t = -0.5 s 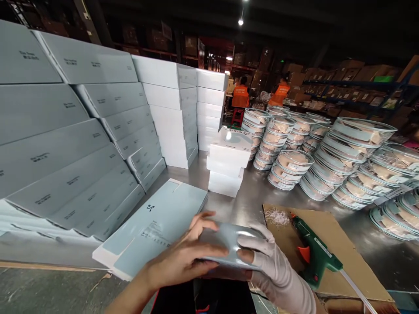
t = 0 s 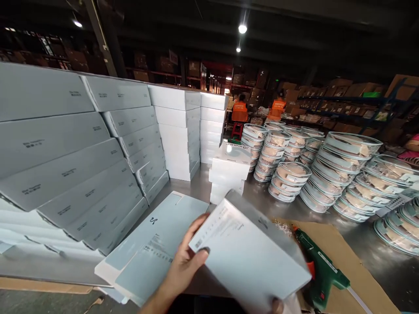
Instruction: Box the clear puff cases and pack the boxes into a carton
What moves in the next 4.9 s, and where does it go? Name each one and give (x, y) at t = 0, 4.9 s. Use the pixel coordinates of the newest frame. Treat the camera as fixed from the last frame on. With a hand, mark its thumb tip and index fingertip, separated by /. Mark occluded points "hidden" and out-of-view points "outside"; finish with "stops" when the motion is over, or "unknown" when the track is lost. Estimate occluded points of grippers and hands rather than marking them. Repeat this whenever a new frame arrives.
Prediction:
light blue product box: (249, 253) (239, 148)
light blue product box: (154, 246) outside
left hand: (200, 243)/(199, 217) outside/(207, 293)
right hand: (244, 306)/(257, 248) (306, 295)/(306, 264)

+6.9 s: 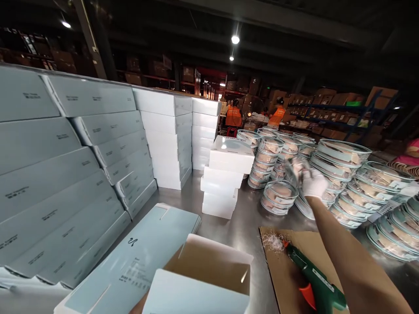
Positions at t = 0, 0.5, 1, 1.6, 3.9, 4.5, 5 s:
light blue product box: hidden (208, 292) (223, 293) (217, 288) (222, 285) (223, 292) (214, 290)
clear puff case: (293, 172) (288, 193) (271, 280) (218, 266) hidden hidden hidden

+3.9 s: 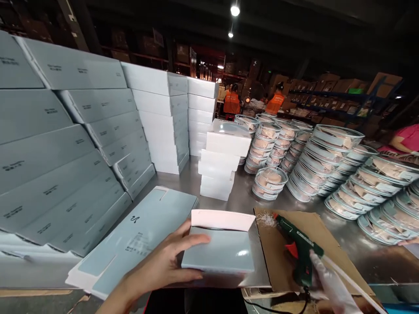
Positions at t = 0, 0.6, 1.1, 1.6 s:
left hand: (200, 273)/(210, 243) (198, 267)/(192, 238) (197, 262)/(205, 250) (177, 227)/(178, 213)

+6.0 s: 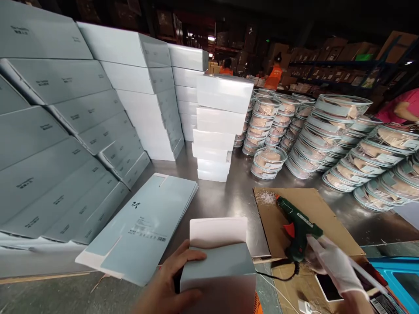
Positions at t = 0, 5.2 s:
green hot glue gun: (299, 225) (251, 239)
light blue product box: (218, 266) (228, 223)
left hand: (191, 294)/(200, 256) (219, 233)/(221, 211)
right hand: (303, 227)/(297, 227) (242, 252)/(245, 256)

